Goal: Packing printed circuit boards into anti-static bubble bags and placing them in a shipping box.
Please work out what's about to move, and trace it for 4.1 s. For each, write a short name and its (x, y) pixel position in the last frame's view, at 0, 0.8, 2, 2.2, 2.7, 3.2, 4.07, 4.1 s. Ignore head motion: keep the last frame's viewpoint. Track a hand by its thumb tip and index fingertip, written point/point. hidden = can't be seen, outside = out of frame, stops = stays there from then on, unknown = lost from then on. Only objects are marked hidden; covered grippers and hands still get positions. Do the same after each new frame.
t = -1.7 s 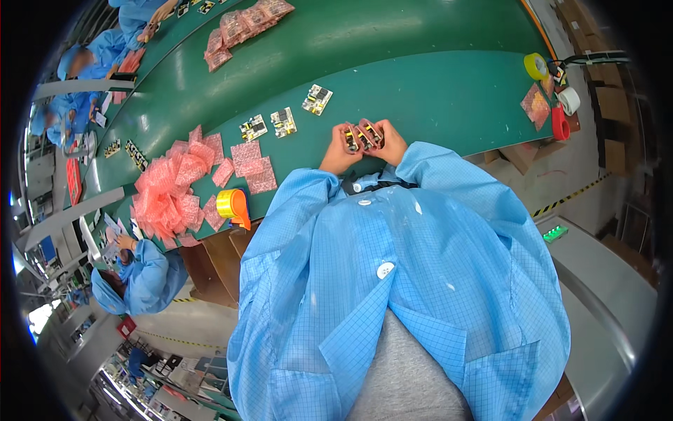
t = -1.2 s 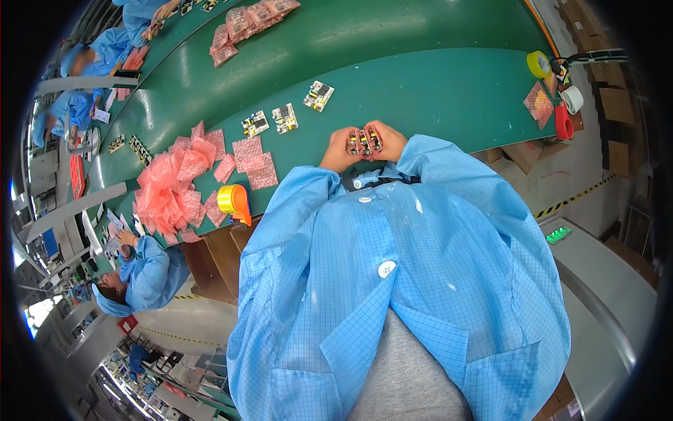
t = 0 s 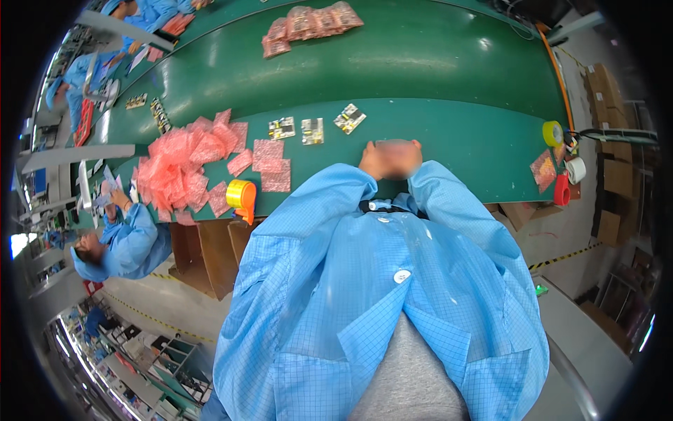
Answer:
stack of circuit boards in pink bubble bags: (392, 154) (436, 153) stops
small printed circuit board: (349, 118) (349, 118) (371, 166) (370, 169) (366, 169) (367, 171) (369, 162) (370, 162)
pink anti-static bubble bag: (276, 176) (299, 174) (328, 174) (329, 174) (337, 168) (352, 173) (363, 161) (364, 161)
left hand: (395, 167)/(373, 145) (306, 172)/(301, 174) (342, 178)/(340, 175) (343, 176)/(340, 174) (347, 173)/(345, 170) (355, 173)/(355, 171) (369, 166)/(368, 160) (368, 164)/(366, 156)
right hand: (386, 158)/(415, 141) (373, 129)/(395, 106) (374, 179)/(377, 155) (374, 176)/(374, 157) (374, 175)/(374, 158) (377, 174)/(376, 158) (377, 169)/(384, 153) (377, 169)/(382, 152)

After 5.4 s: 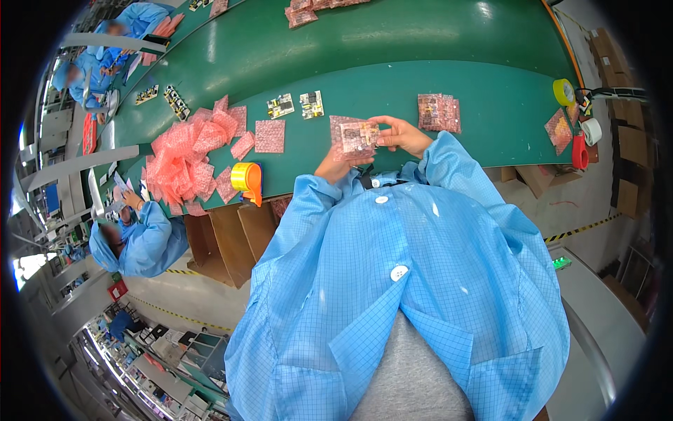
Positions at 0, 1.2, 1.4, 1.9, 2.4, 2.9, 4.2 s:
small printed circuit board: (360, 137) (358, 130) (352, 121) (359, 129) (360, 136) (363, 137) (384, 121)
pink anti-static bubble bag: (352, 137) (353, 130) (347, 123) (354, 129) (354, 135) (358, 137) (382, 121)
left hand: (357, 139)/(365, 132) (354, 130)/(361, 125) (349, 126)/(353, 122) (349, 131)/(358, 125) (340, 135)/(356, 122) (339, 131)/(362, 124) (369, 122)/(379, 117)
right hand: (379, 141)/(369, 123) (374, 137)/(373, 130) (377, 132)/(377, 129) (378, 134)/(378, 127) (373, 156)/(376, 133) (378, 149)/(380, 138) (396, 132)/(396, 124)

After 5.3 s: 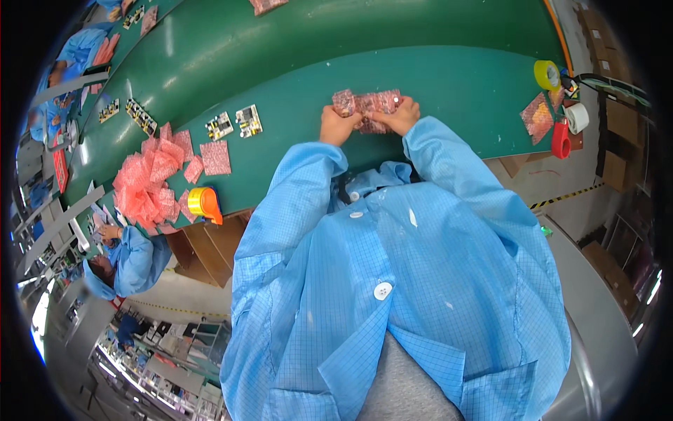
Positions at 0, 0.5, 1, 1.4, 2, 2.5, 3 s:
bunch of pink bagged circuit boards: (268, 5) (268, 5) (268, 5) outside (291, 1) (285, 14) (305, 105)
bunch of pink bagged circuit boards: hidden hidden outside outside outside outside (429, 100)
left hand: (358, 117)/(341, 110) (359, 113)/(342, 110) outside outside outside (293, 7)/(282, 9) (319, 93)/(303, 87)
right hand: (371, 117)/(405, 101) (395, 87)/(415, 76) outside outside outside outside (428, 96)/(428, 80)

